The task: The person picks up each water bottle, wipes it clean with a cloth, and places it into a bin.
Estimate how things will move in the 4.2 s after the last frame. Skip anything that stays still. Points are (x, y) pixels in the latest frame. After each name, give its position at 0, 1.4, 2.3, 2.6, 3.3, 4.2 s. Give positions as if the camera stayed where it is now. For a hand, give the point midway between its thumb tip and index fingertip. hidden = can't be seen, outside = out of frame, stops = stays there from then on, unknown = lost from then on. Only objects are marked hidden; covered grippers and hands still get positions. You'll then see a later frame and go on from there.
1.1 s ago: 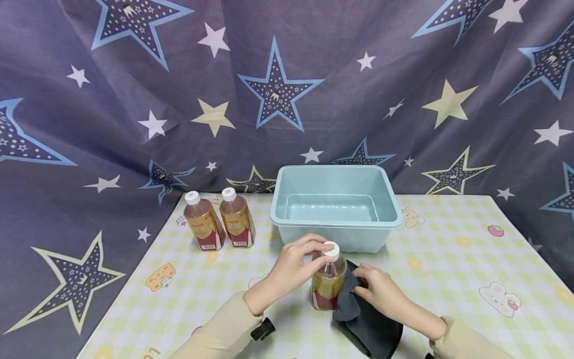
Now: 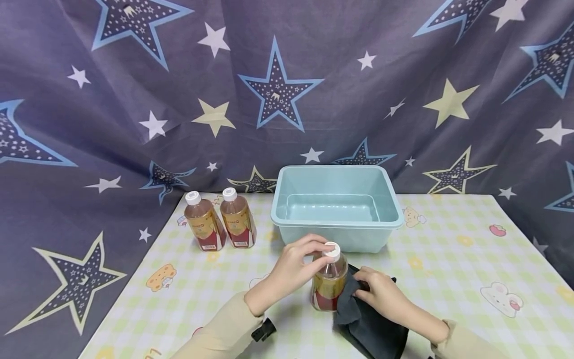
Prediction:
dark gray cloth: (370, 321) (368, 316) (371, 323) (372, 322) (376, 311) (375, 311)
right hand: (344, 285) (345, 281) (344, 291) (346, 288) (362, 274) (361, 277)

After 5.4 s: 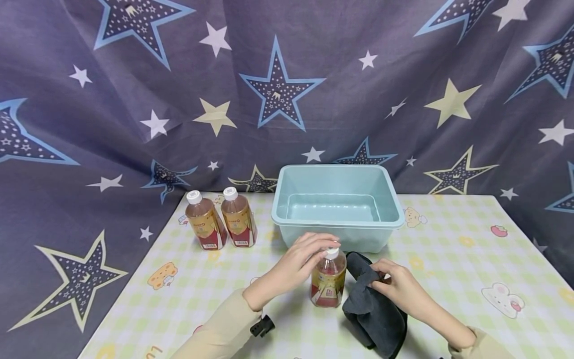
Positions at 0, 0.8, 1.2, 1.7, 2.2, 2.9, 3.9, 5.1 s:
dark gray cloth: (374, 310) (371, 297) (369, 292) (362, 291) (363, 301) (368, 317) (368, 315) (361, 301)
right hand: (359, 276) (358, 268) (357, 262) (349, 262) (347, 269) (343, 281) (344, 278) (346, 270)

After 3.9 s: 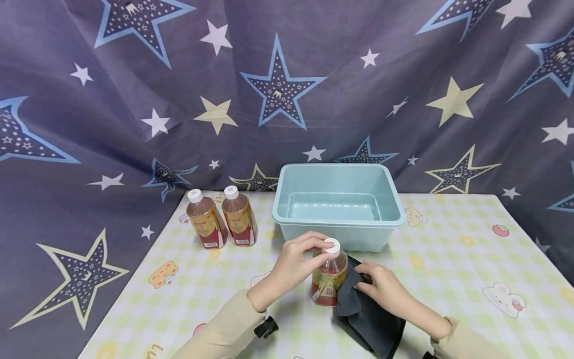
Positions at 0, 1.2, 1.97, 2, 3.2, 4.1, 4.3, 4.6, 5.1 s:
dark gray cloth: (369, 314) (362, 300) (368, 320) (368, 320) (361, 299) (361, 302) (363, 307) (365, 315) (368, 321)

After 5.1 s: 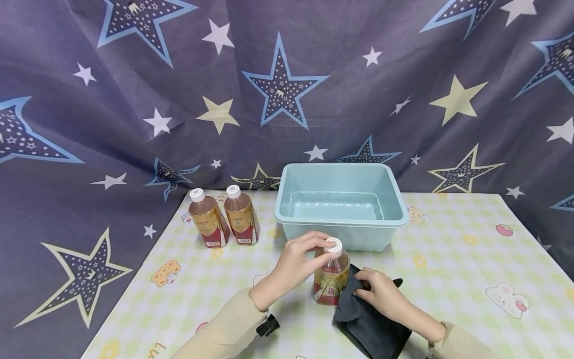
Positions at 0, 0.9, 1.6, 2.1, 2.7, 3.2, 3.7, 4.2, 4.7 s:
tea bottle with white cap: (331, 276) (332, 278) (342, 232) (355, 189) (361, 190) (370, 201) (375, 206) stops
dark gray cloth: (370, 320) (380, 319) (387, 323) stops
left hand: (328, 251) (327, 252) (335, 200) (353, 156) (358, 161) (368, 177) (373, 189) stops
right hand: (345, 285) (358, 287) (367, 297) stops

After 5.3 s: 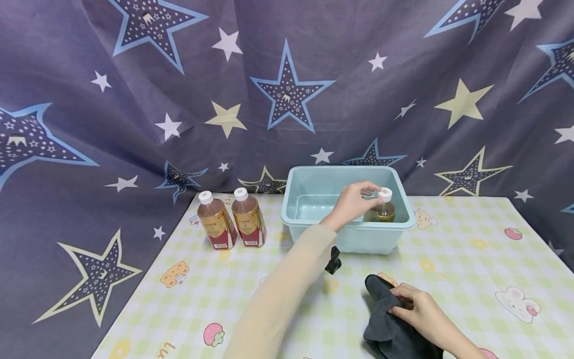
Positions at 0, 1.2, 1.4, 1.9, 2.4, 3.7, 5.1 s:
tea bottle with white cap: (248, 219) (248, 219) (248, 219) (248, 219) (250, 220) (250, 227) (315, 266)
left hand: (374, 195) (288, 180) (272, 180) (245, 183) (238, 189) (240, 198) (307, 240)

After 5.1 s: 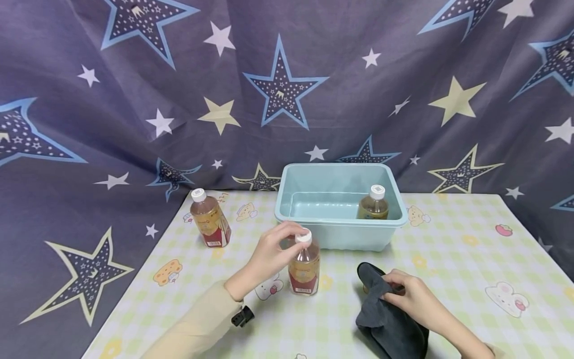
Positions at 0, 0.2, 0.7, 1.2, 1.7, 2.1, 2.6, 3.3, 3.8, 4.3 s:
tea bottle with white cap: (304, 266) (310, 269) (319, 273) stops
dark gray cloth: (389, 318) (389, 317) (384, 313) (370, 304) (357, 287) (354, 285) (352, 289) (360, 305) (364, 312) (357, 298)
left hand: (300, 238) (307, 241) (315, 246) (317, 249) stops
right hand: (367, 289) (367, 288) (365, 285) (356, 273) (344, 256) (339, 257) (339, 260) (337, 272) (336, 278) (338, 267)

